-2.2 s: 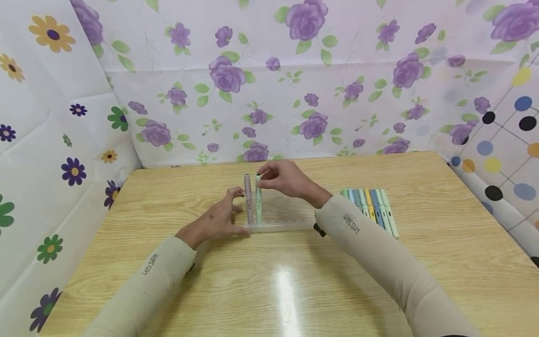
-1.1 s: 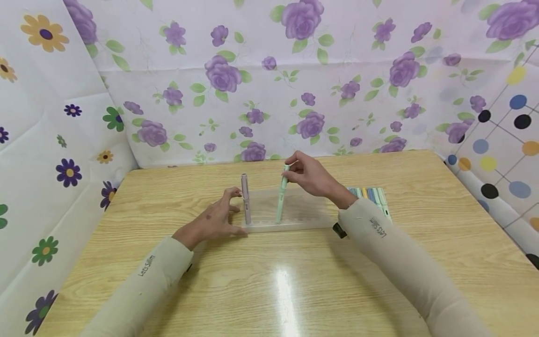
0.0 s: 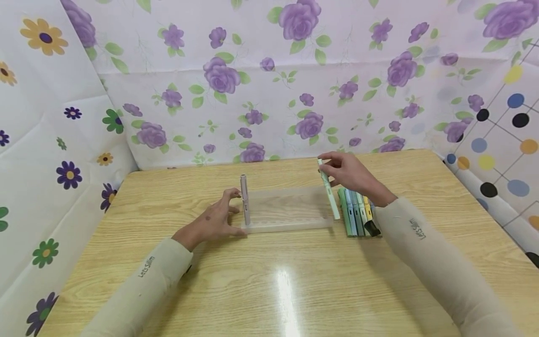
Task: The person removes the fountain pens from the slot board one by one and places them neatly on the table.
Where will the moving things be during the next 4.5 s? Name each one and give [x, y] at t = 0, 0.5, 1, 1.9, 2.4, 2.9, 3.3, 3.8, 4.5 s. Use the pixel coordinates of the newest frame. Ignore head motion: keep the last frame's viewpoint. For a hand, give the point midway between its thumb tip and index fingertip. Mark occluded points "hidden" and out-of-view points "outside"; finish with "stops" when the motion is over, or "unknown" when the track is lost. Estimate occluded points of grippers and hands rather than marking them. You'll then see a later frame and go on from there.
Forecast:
mint green fountain pen: [329, 190] [351, 192] [374, 194] [395, 209] [394, 212] stops
right hand: [314, 163] [336, 164] [361, 168] [384, 187] [382, 193] [380, 193] [383, 189] [352, 170] [293, 170]

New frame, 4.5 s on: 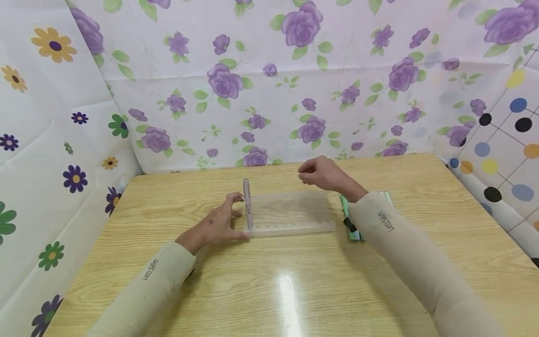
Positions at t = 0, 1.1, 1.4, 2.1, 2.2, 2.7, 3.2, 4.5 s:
mauve fountain pen: [248, 204] [248, 204] [248, 203] [253, 205] [254, 205] [272, 200] [300, 197] [388, 202]
right hand: [295, 174] [247, 182] [248, 185] [251, 186] [254, 186] [275, 176] [300, 168] [374, 173]

